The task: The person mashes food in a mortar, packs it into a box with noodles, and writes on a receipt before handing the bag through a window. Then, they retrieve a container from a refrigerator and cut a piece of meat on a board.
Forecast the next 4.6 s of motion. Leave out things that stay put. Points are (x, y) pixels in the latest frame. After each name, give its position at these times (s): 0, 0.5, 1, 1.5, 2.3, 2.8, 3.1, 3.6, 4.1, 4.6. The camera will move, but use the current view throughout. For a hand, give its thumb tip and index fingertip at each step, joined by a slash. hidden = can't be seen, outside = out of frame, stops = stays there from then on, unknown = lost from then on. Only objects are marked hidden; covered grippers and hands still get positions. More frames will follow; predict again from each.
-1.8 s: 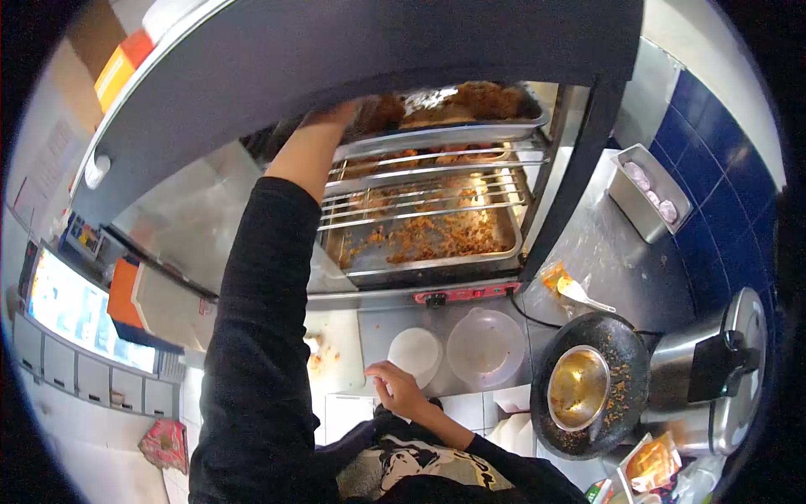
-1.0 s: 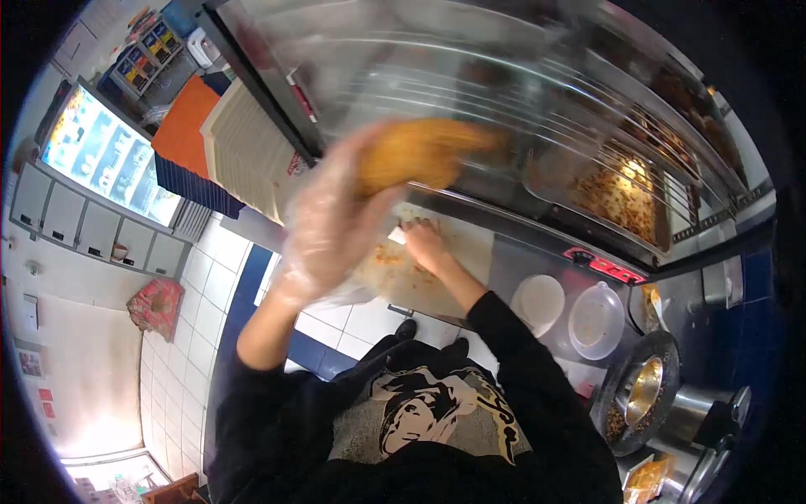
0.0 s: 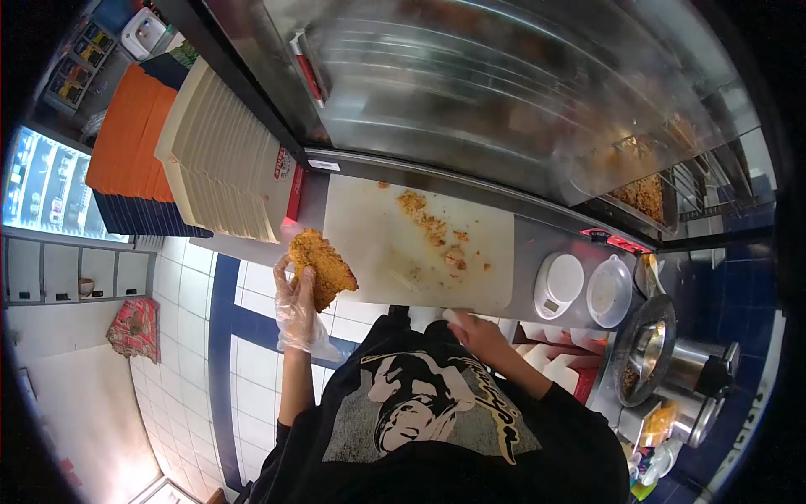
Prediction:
breaded fried chicken fillet: (322, 267) (394, 253) (386, 255) stops
large white-handled knife: (435, 302) (452, 243) (408, 266) (404, 262) (403, 270) (395, 270) (395, 285) (396, 280) (389, 275) (412, 246)
left hand: (307, 270)/(293, 254) (381, 252)/(371, 243) (358, 211)/(353, 197) (363, 213)/(344, 192) (365, 221)/(347, 204) (358, 225)/(334, 205) (351, 233)/(326, 211) (357, 237)/(335, 218) (350, 220)/(334, 204) (377, 197)/(366, 199)
right hand: (454, 323)/(461, 305) (488, 298)/(495, 286) (442, 290)/(448, 275) (432, 284)/(439, 271) (432, 290)/(439, 276) (426, 288)/(432, 276) (425, 304)/(435, 290) (425, 298)/(434, 284) (420, 292)/(429, 282) (439, 268)/(446, 256)

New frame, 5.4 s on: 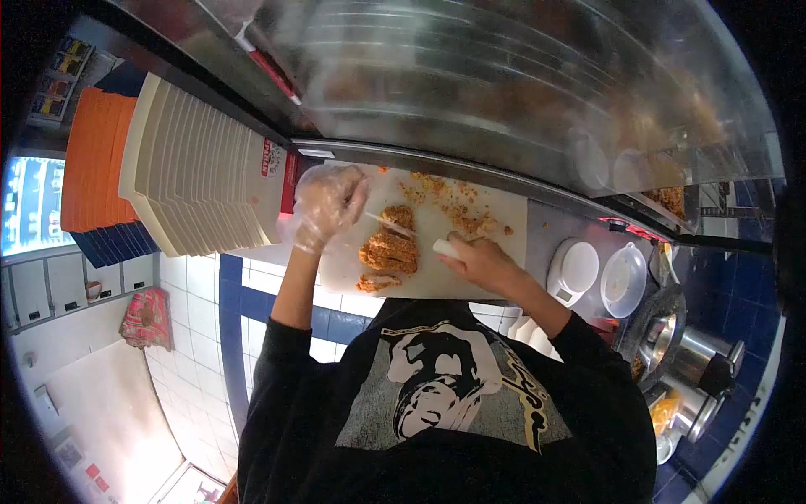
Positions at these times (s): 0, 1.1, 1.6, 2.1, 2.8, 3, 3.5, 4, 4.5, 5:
breaded fried chicken fillet: (390, 246) (390, 246) (395, 247) (394, 247) (390, 255) (389, 253) (388, 252) (390, 262) stops
large white-handled knife: (409, 233) (405, 229) (437, 270) (415, 270) (392, 272) (389, 271) (386, 270) (383, 282) (382, 273) (384, 268)
left hand: (364, 184)/(359, 183) (372, 190)/(372, 174) (382, 289)/(391, 228) (382, 280)/(394, 217) (381, 256)/(386, 217) (377, 230)/(383, 209) (377, 212)/(383, 204) (440, 221)/(447, 209) (450, 209)/(455, 199) (455, 209)/(460, 193)
right hand: (441, 262)/(451, 248) (437, 260)/(446, 243) (437, 337)/(450, 337) (410, 335)/(427, 337) (373, 340)/(388, 345) (370, 339)/(384, 341) (365, 335)/(380, 342) (364, 331)/(379, 339) (361, 325)/(376, 334) (362, 317)/(376, 325)

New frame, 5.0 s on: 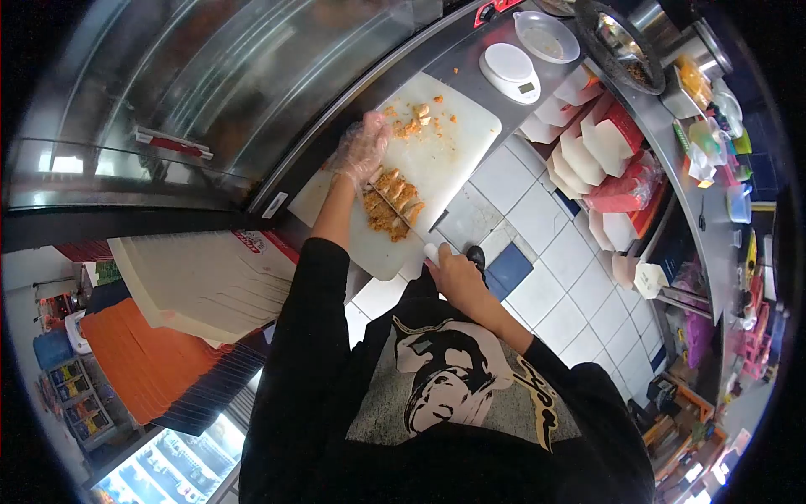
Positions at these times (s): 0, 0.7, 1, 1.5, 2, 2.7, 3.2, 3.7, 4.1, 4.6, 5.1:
breaded fried chicken fillet: (393, 204) (391, 203) (393, 205) (390, 201) (393, 204) (391, 196) (393, 195) (394, 197) (387, 196) (375, 205) (390, 194)
large white-handled knife: (398, 214) (391, 206) (391, 207) (390, 203) (393, 206) (398, 206) (463, 184) (414, 154) (390, 145) (374, 157) (374, 157)
left hand: (387, 127)/(380, 118) (362, 185)/(358, 174) (360, 182)/(356, 175) (401, 227)/(355, 176) (410, 244)/(361, 180) (406, 229)/(356, 171) (404, 228)/(360, 162) (401, 224)/(374, 187) (393, 217)/(370, 198) (360, 212)/(349, 212) (383, 200)/(364, 194)
right hand: (426, 263)/(443, 257) (428, 260)/(447, 258) (431, 263)/(449, 261) (430, 262)/(448, 260) (439, 260)/(456, 259) (448, 255)/(463, 254) (517, 237)/(526, 235) (485, 153)/(483, 135) (465, 108)/(466, 82) (640, 64)/(634, 68) (643, 76)/(637, 72)

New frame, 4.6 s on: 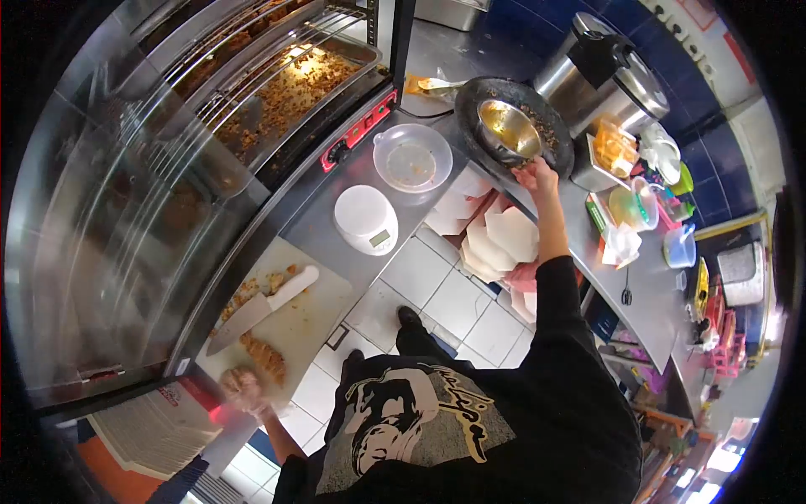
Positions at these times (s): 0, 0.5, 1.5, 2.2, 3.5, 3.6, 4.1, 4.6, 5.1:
breaded fried chicken fillet: (258, 360) (261, 361) (295, 333) (288, 355) (302, 349) (299, 348) (263, 370) (360, 310) (579, 177)
stainless steel bowl: (509, 131) (482, 160) (302, 322) (291, 348) (303, 340) (300, 340) (271, 355) (367, 303) (583, 175)
sliding glass door with red handle: (132, 239) (132, 239) (132, 239) (132, 239) (132, 239) (132, 239) (132, 239) (139, 241) (184, 171)
left hand: (247, 369)/(238, 369) (256, 367)/(241, 363) (235, 368)/(224, 357) (234, 365)/(230, 359) (283, 363)/(268, 354) (282, 363)/(267, 355) (253, 367)/(223, 354) (118, 365)/(107, 378) (117, 313)/(112, 333)
right hand: (534, 156)/(528, 161) (521, 193)/(514, 188) (359, 318)/(359, 318) (344, 336)/(346, 337) (360, 331)/(356, 330) (356, 331)/(353, 331) (321, 346)/(324, 346) (430, 309)/(422, 298) (589, 222)/(586, 220)

